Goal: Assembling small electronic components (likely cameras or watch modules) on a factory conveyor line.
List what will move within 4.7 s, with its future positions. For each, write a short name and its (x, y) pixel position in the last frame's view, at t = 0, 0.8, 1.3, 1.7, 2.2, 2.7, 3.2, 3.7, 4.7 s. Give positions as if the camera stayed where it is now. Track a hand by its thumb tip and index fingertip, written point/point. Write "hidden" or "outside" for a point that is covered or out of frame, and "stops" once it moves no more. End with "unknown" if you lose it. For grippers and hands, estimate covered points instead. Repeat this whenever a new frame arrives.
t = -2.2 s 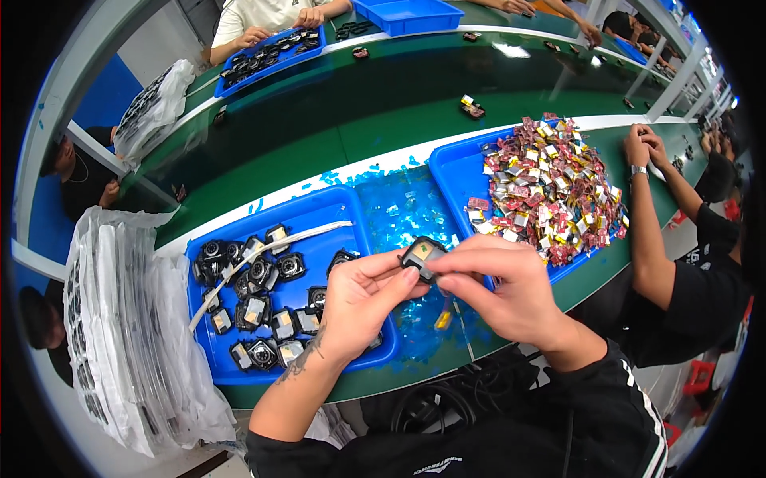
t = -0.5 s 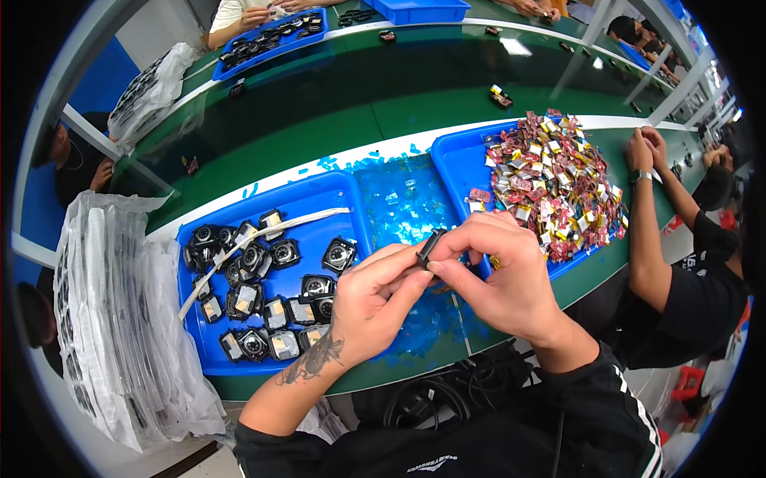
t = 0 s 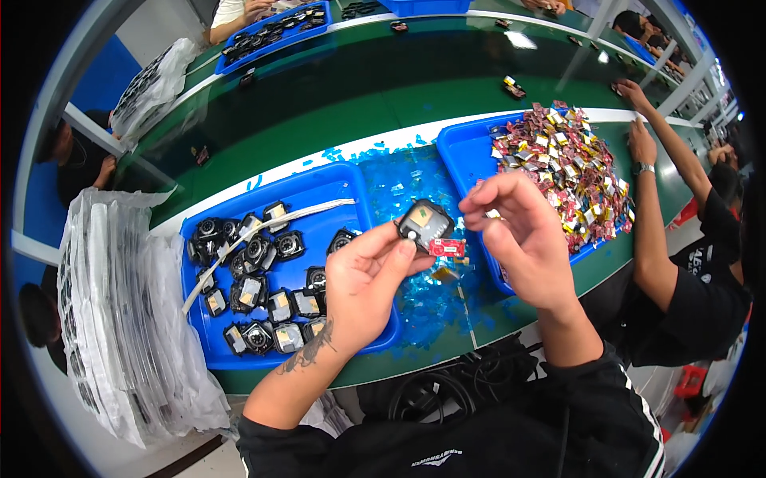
black plastic camera housing: (425, 223) (427, 249) (435, 237) (441, 241) (397, 97) (413, 105) stops
red circuit board with battery: (446, 251) (454, 270) (443, 262) (451, 256) (388, 95) (408, 100) stops
black plastic camera housing: (343, 243) (343, 243) (343, 243) (343, 243) (343, 243) (343, 243) (374, 256) (390, 237) (413, 243)
left hand: (413, 249)/(422, 221) (432, 269)/(435, 256) (431, 272)/(443, 243) (434, 267)/(437, 222) (452, 283)/(440, 260) (461, 318)/(455, 322) (356, 236)/(358, 206) (402, 238)/(397, 211) (445, 275)/(442, 261)
right hand: (466, 234)/(473, 211) (466, 255)/(467, 251) (451, 261)/(459, 234) (449, 256)/(459, 218) (400, 110)/(403, 85) (348, 240)/(331, 220) (383, 275)/(372, 247) (507, 190)/(508, 181) (443, 245)/(455, 236)

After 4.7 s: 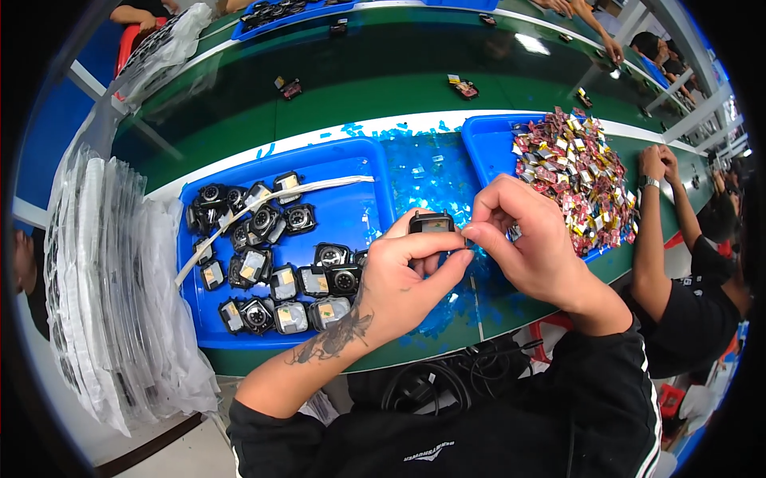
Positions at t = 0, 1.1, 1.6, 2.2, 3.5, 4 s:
black plastic camera housing: (432, 227) (430, 221) (446, 230) (437, 208) (444, 209) (443, 211)
red circuit board with battery: (467, 243) (468, 236) (483, 254) (446, 232) (459, 246) (466, 242)
left hand: (465, 262)/(464, 248) (456, 241)/(466, 243) (464, 251)/(476, 248) (438, 234)/(440, 182) (434, 229)/(438, 178) (441, 248)/(463, 218)
right hand: (468, 231)/(481, 223) (479, 227)/(460, 214) (488, 244)/(469, 222) (454, 224)/(457, 211) (469, 218)/(490, 202) (472, 238)/(468, 232)

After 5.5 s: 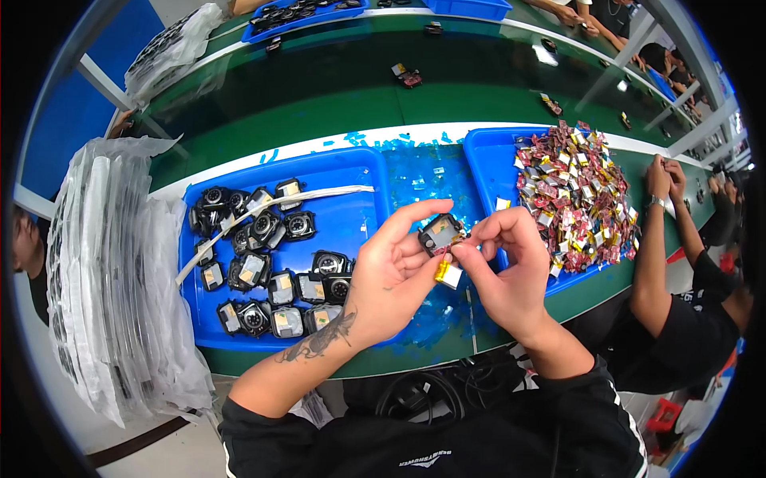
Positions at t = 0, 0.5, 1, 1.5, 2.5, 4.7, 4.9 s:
black plastic camera housing: (440, 233) (430, 212) (400, 98) (486, 96) stops
red circuit board with battery: (451, 259) (442, 230) (397, 93) (483, 91) stops
black plastic camera housing: (339, 289) (339, 289) (339, 289) (339, 289) (413, 234) (401, 230) (421, 236)
red circuit board with battery: hidden hidden hidden hidden hidden (434, 248) (452, 254)
left hand: (441, 257)/(444, 201) (428, 246)/(397, 182) (454, 271)/(447, 220) (475, 325)/(503, 314) (423, 231)/(425, 227) (436, 244)/(442, 240) (446, 256)/(455, 252)
right hand: (457, 250)/(480, 238) (441, 215)/(441, 161) (406, 108)/(415, 82) (346, 283)/(331, 253) (516, 191)/(522, 181) (476, 245)/(472, 227) (461, 250)/(445, 228)

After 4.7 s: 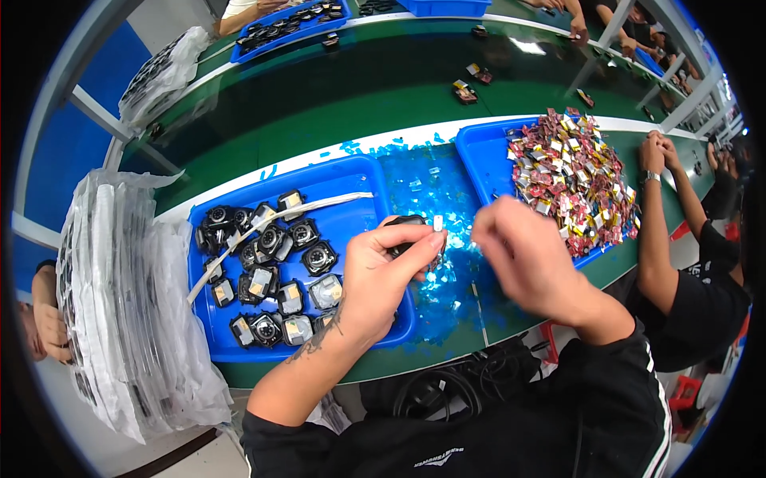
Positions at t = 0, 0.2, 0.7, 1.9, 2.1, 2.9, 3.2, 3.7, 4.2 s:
black plastic camera housing: (405, 232) (425, 236) (416, 220) (454, 225) (451, 230) (441, 214) (444, 236) (454, 241) (455, 239)
red circuit board with battery: (437, 245) (456, 249) (451, 258) (454, 255) (453, 257) (471, 244) (469, 262) (463, 247) (464, 244)
left hand: (439, 241)/(445, 237) (449, 252)/(458, 247) (414, 221)/(403, 192) (447, 256)/(450, 206) (441, 257)/(448, 211) (447, 257)/(463, 230) (455, 262)/(462, 239) (464, 272)/(467, 239) (457, 267)/(457, 219)
right hand: (478, 239)/(472, 221) (463, 245)/(446, 225) (487, 237)/(481, 219) (463, 246)/(471, 241) (466, 247)/(480, 242) (481, 252)/(485, 229) (489, 255)/(486, 251) (479, 260)/(490, 233) (475, 253)/(500, 241)

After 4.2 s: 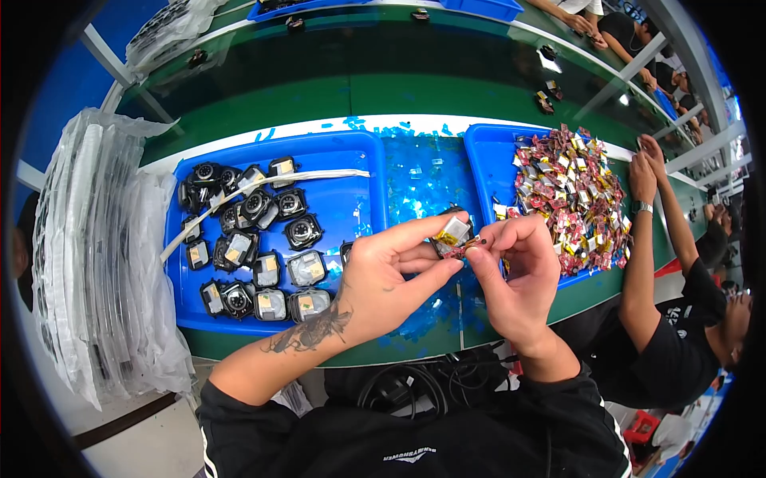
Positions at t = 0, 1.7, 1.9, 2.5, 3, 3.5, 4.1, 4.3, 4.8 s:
black plastic camera housing: (451, 235) (431, 89) (435, 93) (467, 89) stops
red circuit board with battery: (461, 243) (421, 80) (429, 85) (465, 83) stops
black plastic camera housing: (303, 232) (303, 232) (303, 232) (303, 232) (381, 228) (385, 231) (391, 221) (400, 224) (398, 250)
red circuit board with battery: hidden hidden hidden hidden hidden (554, 157) (461, 247) (456, 255) (439, 260)
left hand: (449, 264)/(457, 216) (439, 255)/(424, 196) (461, 278)/(465, 232) (469, 332)/(500, 333) (376, 208)/(409, 207) (410, 227)/(403, 199) (445, 254)/(440, 225) (445, 251)/(442, 234) (442, 281)/(437, 266)
right hand: (469, 253)/(497, 246) (439, 109)/(447, 92) (431, 97)/(443, 89) (313, 240)/(307, 213) (419, 257)/(422, 226) (557, 168)/(562, 167) (460, 241)/(454, 245) (453, 245)/(446, 235) (450, 259)/(446, 257)

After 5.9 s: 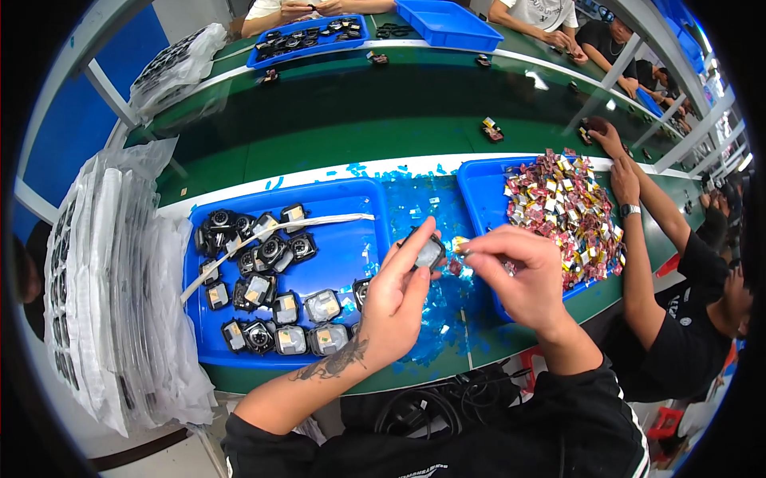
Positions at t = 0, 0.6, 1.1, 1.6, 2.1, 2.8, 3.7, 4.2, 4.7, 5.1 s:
black plastic camera housing: (425, 252) (430, 253) (447, 259) (452, 267) (436, 249) (441, 275) (449, 277) (442, 221) (437, 134) (437, 134)
red circuit board with battery: (458, 257) (456, 276) (460, 290) (459, 300) (451, 282) (467, 300) (454, 292) (451, 239) (430, 135) (430, 135)
left hand: (427, 270)/(434, 223) (434, 273)/(421, 220) (445, 288)/(447, 233) (442, 294)/(450, 239) (433, 275)/(433, 221) (448, 302)/(456, 282) (447, 293)/(460, 258) (438, 279)/(410, 213) (471, 334)/(498, 334) (465, 356)/(486, 385)
right hand: (467, 262)/(463, 252) (456, 263)/(449, 247) (460, 273)/(460, 265) (452, 280)/(492, 274) (473, 280)/(478, 260) (480, 287)/(478, 279) (465, 287)/(484, 259) (451, 224)/(456, 186) (412, 136)/(413, 121) (331, 295)/(325, 278)

